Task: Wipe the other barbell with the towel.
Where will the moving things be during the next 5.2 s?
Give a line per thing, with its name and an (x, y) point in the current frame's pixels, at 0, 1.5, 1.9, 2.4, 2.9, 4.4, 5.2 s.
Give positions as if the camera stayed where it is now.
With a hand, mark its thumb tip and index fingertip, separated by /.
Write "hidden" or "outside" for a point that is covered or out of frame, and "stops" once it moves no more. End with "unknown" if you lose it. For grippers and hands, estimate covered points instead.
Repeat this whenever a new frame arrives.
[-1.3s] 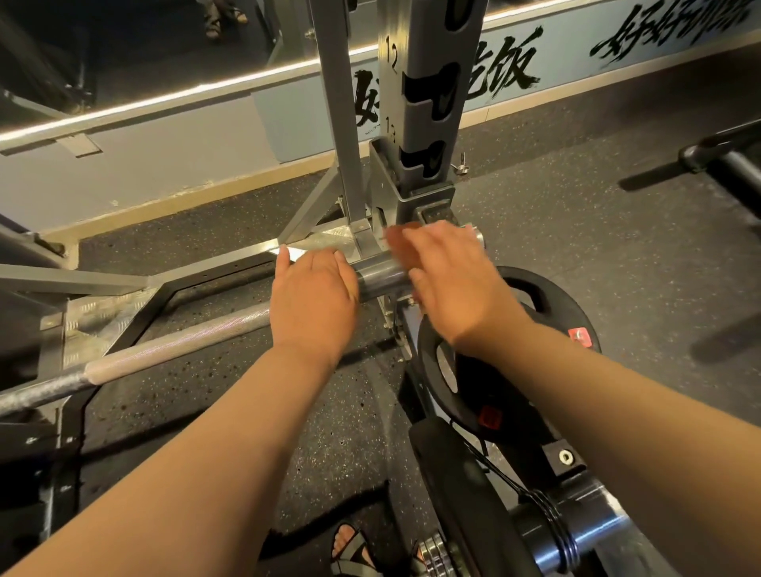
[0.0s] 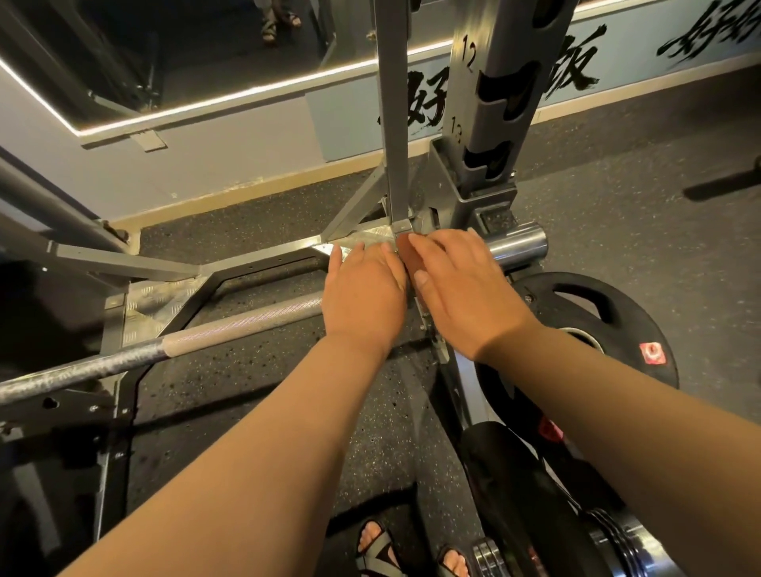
small reddish-brown towel: (416, 252) (437, 252) (445, 248) (466, 247) (470, 244) (414, 260) (377, 257)
left hand: (381, 245)/(388, 265) (404, 256)/(397, 256) (404, 263)/(397, 255) (404, 264)/(396, 256) (407, 263)/(398, 260) (348, 297)/(350, 302) (347, 293)/(350, 293)
right hand: (425, 270)/(419, 234) (439, 282)/(434, 238) (450, 285)/(447, 238) (475, 272)/(475, 228) (488, 277)/(487, 237) (416, 274)/(411, 258) (378, 266)/(371, 250)

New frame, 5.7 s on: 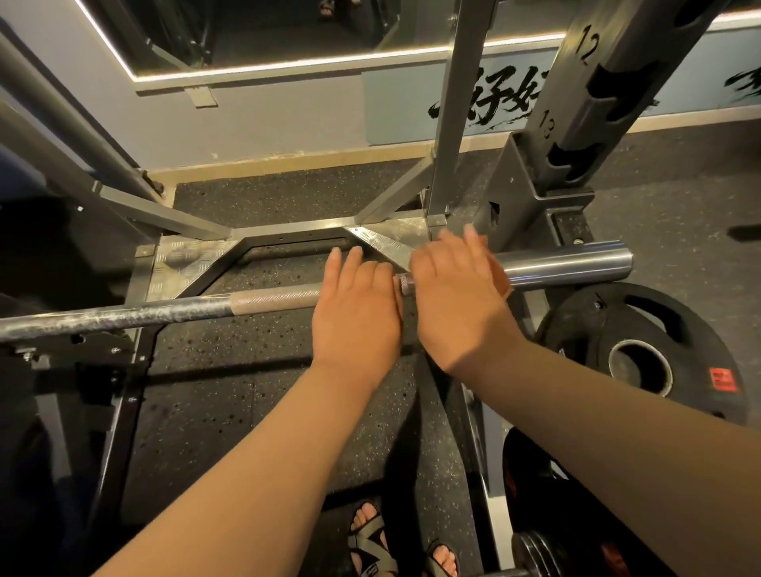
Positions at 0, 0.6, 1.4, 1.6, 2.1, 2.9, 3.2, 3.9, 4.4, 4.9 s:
small reddish-brown towel: (490, 271) (429, 273) (449, 290) (410, 274) (337, 276) (391, 266) (353, 270) (330, 272) stops
left hand: (386, 285)/(383, 272) (384, 280)/(381, 275) (315, 280)/(316, 295) (318, 284)/(319, 295) (278, 295)/(281, 286) (281, 294)/(284, 282) (279, 294)/(286, 282) (266, 309)/(273, 271) (258, 313)/(264, 274) (243, 314)/(242, 275)
right hand: (429, 290)/(418, 252) (401, 314)/(399, 244) (391, 307)/(391, 251) (378, 292)/(372, 259) (337, 290)/(345, 266) (384, 293)/(398, 269) (350, 284)/(350, 277) (330, 281)/(341, 264) (325, 281)/(337, 271) (325, 290)/(332, 274)

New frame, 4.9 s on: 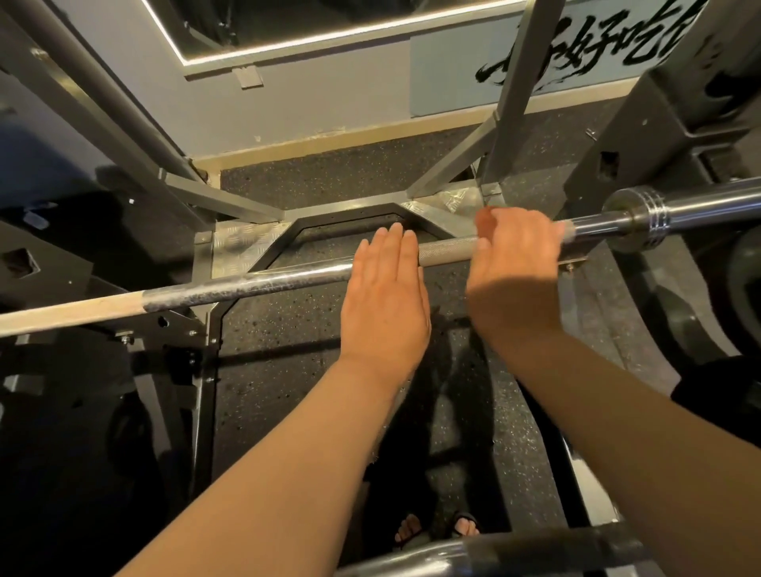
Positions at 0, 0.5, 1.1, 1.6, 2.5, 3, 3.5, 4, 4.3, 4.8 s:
small reddish-brown towel: (492, 224) (416, 237) (428, 233) (420, 234) (460, 231) (546, 213) (555, 215) (437, 235) (422, 236) (418, 231)
left hand: (413, 267)/(402, 230) (401, 269)/(388, 235) (386, 272)/(373, 241) (389, 274)/(376, 241) (400, 253)/(392, 251) (414, 253)/(402, 242) (417, 253)/(405, 242) (413, 272)/(400, 233) (395, 282)/(381, 243) (417, 239)/(408, 216)
right hand: (495, 238)/(490, 225) (420, 259)/(415, 235) (424, 271)/(428, 236) (421, 274)/(417, 236) (452, 247)/(450, 228) (524, 243)/(544, 208) (536, 238)/(526, 220) (440, 260)/(431, 235) (421, 259)/(418, 236) (427, 247)/(408, 223)

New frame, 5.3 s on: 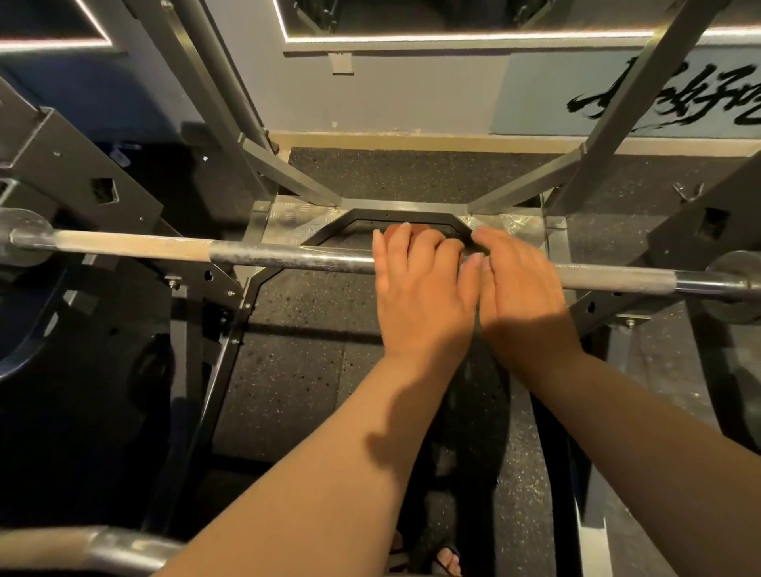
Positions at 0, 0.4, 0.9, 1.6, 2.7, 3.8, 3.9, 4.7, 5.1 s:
small reddish-brown towel: (416, 233) (405, 232) (382, 230) (380, 232) (360, 230) (325, 229) (357, 228) (265, 226) (223, 225)
left hand: (467, 256)/(456, 253) (447, 257)/(447, 253) (419, 246)/(422, 244) (406, 263)/(411, 249) (389, 259)/(389, 247) (355, 247)/(362, 245) (389, 258)/(394, 255) (290, 246)/(298, 235) (242, 245)/(255, 231)
right hand: (489, 264)/(480, 234) (484, 266)/(484, 240) (490, 261)/(481, 233) (485, 265)/(473, 240) (485, 274)/(474, 239) (430, 254)/(439, 232) (419, 249)/(429, 235) (371, 242)/(384, 228) (361, 239)/(373, 229)

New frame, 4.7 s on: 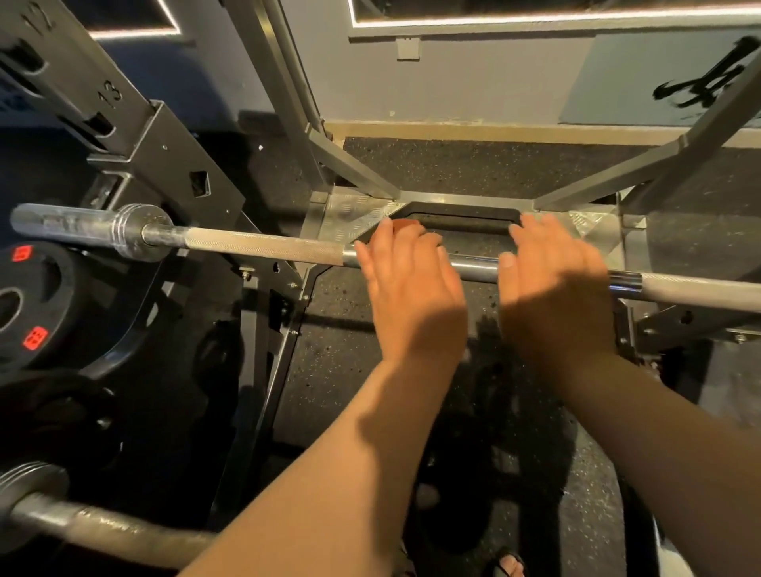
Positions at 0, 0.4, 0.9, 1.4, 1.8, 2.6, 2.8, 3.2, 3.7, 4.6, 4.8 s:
small reddish-brown towel: (402, 228) (358, 226) (338, 223) (352, 223) (430, 270) (419, 229) (526, 236) (492, 237) (558, 247) (517, 244) (461, 236)
left hand: (431, 252)/(432, 238) (381, 248)/(386, 233) (362, 242)/(366, 230) (374, 232)/(380, 232) (431, 252)/(425, 226) (451, 245)/(443, 237) (557, 276)/(549, 254) (519, 245)/(508, 244) (579, 252)/(564, 252) (545, 262)/(541, 261) (489, 238)/(493, 251)
right hand: (521, 250)/(523, 233) (512, 247)/(513, 235) (511, 249)/(510, 234) (511, 246)/(513, 235) (512, 257)/(515, 247) (614, 273)/(614, 275) (620, 270)/(613, 256) (610, 279)/(606, 252) (658, 291)/(646, 259) (664, 291)/(656, 267) (658, 280)/(637, 266)

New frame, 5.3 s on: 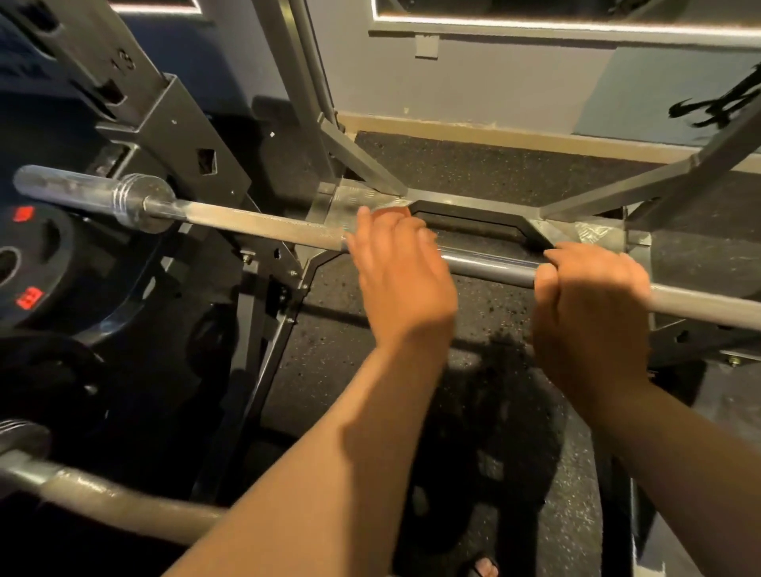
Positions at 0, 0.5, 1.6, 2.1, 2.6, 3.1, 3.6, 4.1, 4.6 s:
small reddish-brown towel: (390, 215) (358, 216) (315, 174) (305, 184) (330, 188) (317, 180) (327, 172) (318, 174) (282, 167)
left hand: (418, 231)/(422, 226) (375, 227)/(384, 224) (329, 197)/(341, 188) (298, 177)/(314, 182) (327, 188)/(343, 185) (312, 170)/(326, 178) (325, 171)/(340, 171) (306, 166)/(327, 170) (276, 174)/(295, 165)
right hand: (559, 262)/(550, 277) (460, 244)/(452, 269) (424, 199)/(426, 238) (436, 208)/(439, 231) (430, 189)/(434, 229) (431, 184)/(441, 216) (447, 184)/(449, 205) (439, 168)/(439, 206) (351, 163)/(362, 204)

